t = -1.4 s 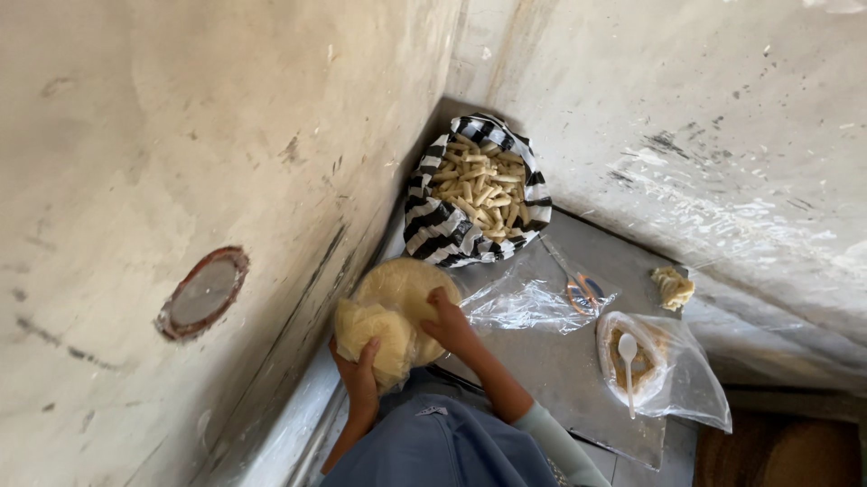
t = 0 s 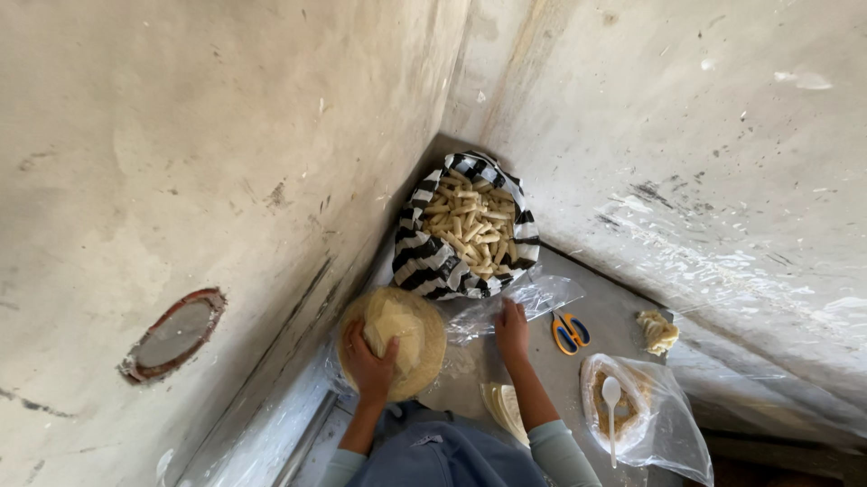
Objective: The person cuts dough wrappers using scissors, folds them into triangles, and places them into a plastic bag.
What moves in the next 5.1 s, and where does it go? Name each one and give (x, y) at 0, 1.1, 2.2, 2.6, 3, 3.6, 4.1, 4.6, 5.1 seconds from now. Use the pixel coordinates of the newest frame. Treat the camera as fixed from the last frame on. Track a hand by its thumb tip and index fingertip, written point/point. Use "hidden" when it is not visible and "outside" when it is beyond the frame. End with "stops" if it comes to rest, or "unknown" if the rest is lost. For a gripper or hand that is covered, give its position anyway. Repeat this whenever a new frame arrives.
clear plastic sheet: (512, 306) (394, 327) (398, 351) stops
orange and blue scissors: (565, 325) (565, 325) (558, 316) (550, 285) (569, 294) stops
white plastic spoon: (611, 411) (611, 411) (611, 411) (611, 411) (611, 411) (611, 411) (639, 438) (545, 419) (522, 405)
clear plastic bag of filling: (637, 410) (637, 410) (637, 410) (637, 410) (637, 410) (637, 410) (637, 410) (657, 435) (634, 434)
left hand: (397, 337)/(361, 319) (401, 338)/(366, 322) (377, 362)/(346, 348) (380, 381)/(360, 370) (444, 406)/(444, 398) (577, 416)/(573, 402) (547, 417)/(546, 392) (541, 412)/(546, 388) (608, 399)/(603, 387)
right hand: (497, 314)/(506, 293) (366, 293)/(359, 287) (553, 339)/(564, 318) (562, 298)/(560, 282) (567, 392)/(567, 382) (639, 449)/(668, 452) (644, 465)/(654, 475) (604, 448)/(622, 440) (639, 457)/(647, 470)

